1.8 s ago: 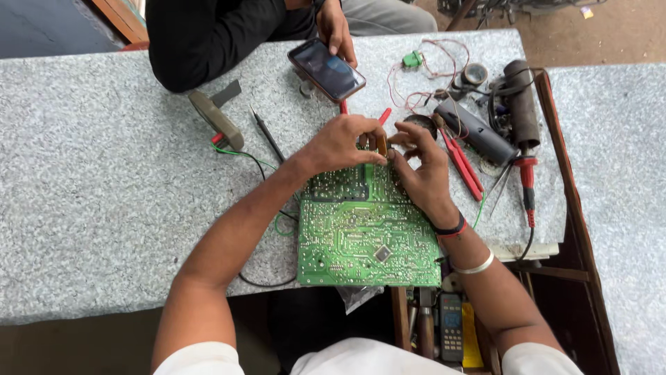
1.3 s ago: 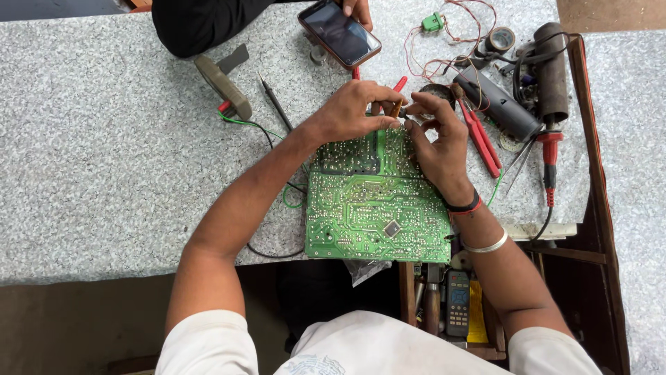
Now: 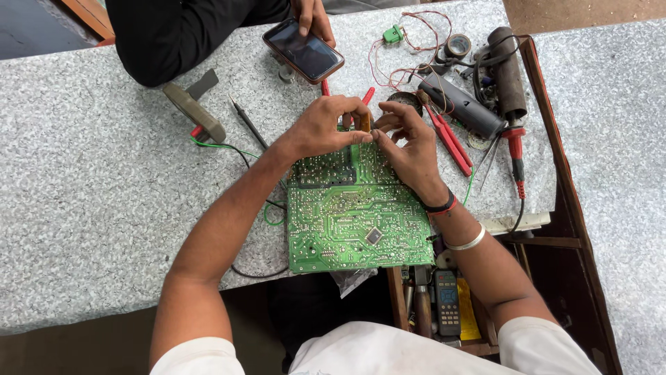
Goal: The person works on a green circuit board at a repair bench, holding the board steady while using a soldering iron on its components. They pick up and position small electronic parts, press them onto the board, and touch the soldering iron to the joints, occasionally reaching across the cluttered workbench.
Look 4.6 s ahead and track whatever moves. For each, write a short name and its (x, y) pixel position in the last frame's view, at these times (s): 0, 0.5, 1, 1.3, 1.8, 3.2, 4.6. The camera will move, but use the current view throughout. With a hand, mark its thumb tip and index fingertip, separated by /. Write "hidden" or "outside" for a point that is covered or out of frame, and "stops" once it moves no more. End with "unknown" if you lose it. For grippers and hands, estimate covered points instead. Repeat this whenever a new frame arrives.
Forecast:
small black and brown potentiometer: (368, 125) (365, 124) (361, 129) (359, 133) (363, 124) (372, 124) (376, 145)
thin red and white wires with green connector: (408, 52) (408, 52) (408, 52) (408, 52) (408, 52) (408, 52) (412, 83)
left hand: (370, 143)/(367, 121) (364, 139)/(367, 116) (366, 150)/(356, 130) (365, 151)/(352, 132) (363, 140)/(371, 113) (370, 143)/(378, 106) (384, 128)/(383, 140)
right hand: (373, 134)/(381, 106) (373, 135)/(377, 109) (369, 137)/(377, 108) (370, 137)/(376, 110) (374, 135)/(378, 108) (382, 127)/(387, 108) (422, 136)/(431, 122)

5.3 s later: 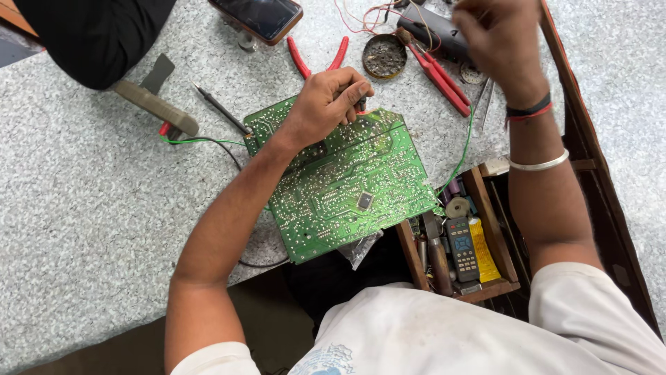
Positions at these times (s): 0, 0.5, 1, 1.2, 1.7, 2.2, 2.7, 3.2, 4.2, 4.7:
red and black soldering iron: (514, 71) (514, 71) (514, 71) (515, 75) (569, 69) (472, 73) (427, 71) (465, 56) (474, 87) (446, 99)
small black and brown potentiometer: (361, 102) (359, 104) (342, 95) (350, 90) (348, 89) (346, 88) (355, 86) (356, 84) stops
thin red and white wires with green connector: (380, 15) (386, 20) (393, 27) stops
left hand: (366, 85)/(367, 96) (364, 86)/(366, 98) (362, 95)/(370, 87) (362, 100)/(367, 86) (352, 74)/(359, 91) (350, 73)/(347, 73) (369, 96)/(362, 90) (367, 90)/(354, 87) (363, 90)/(360, 72) (360, 88)/(358, 71)

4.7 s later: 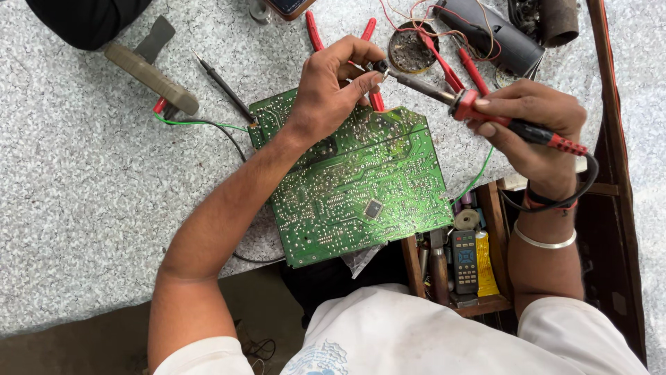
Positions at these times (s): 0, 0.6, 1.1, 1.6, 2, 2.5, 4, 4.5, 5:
red and black soldering iron: (481, 110) (476, 112) (506, 98) (509, 102) (499, 115) (474, 119) (461, 120) (464, 117) (465, 115)
small black and brown potentiometer: (379, 68) (378, 67) (377, 64) (382, 58) (382, 61) (372, 56) stops
left hand: (380, 77)/(380, 57) (379, 78)/(380, 58) (381, 76)/(375, 57) (386, 81)/(383, 46) (374, 63)/(379, 34) (368, 67)/(381, 31) (368, 68)/(377, 39) (370, 68)/(378, 36) (372, 66)/(380, 34)
right hand: (476, 124)/(481, 105) (474, 128)/(478, 110) (502, 113)/(508, 91) (514, 116)/(515, 92) (498, 125)/(499, 106) (471, 131)/(475, 113) (456, 138)/(457, 116) (456, 134)/(461, 113) (461, 130)/(464, 110)

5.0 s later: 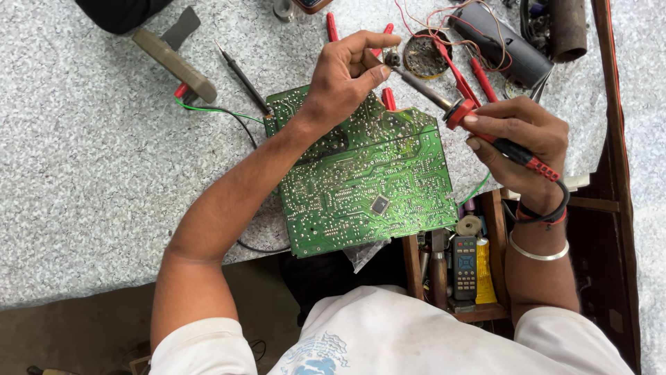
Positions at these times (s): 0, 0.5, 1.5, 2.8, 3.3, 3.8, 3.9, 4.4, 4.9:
red and black soldering iron: (475, 122) (626, 97) (566, 89) stops
small black and brown potentiometer: (390, 58) (382, 62) (389, 50) (394, 74) (402, 74) (401, 73) (404, 75) stops
left hand: (386, 71)/(396, 41) (377, 72)/(390, 48) (391, 67)/(397, 35) (393, 89)/(405, 59) (399, 83)/(395, 52) (406, 88)/(396, 57) (406, 88)/(397, 56) (411, 91)/(402, 58) (416, 92)/(406, 57)
right hand: (469, 138)/(473, 118) (601, 112)/(618, 94) (605, 102)/(596, 82) (408, 93)/(408, 69) (407, 83)/(408, 56) (412, 81)/(405, 57) (413, 82)/(407, 58) (416, 82)/(410, 57) (417, 86)/(413, 59)

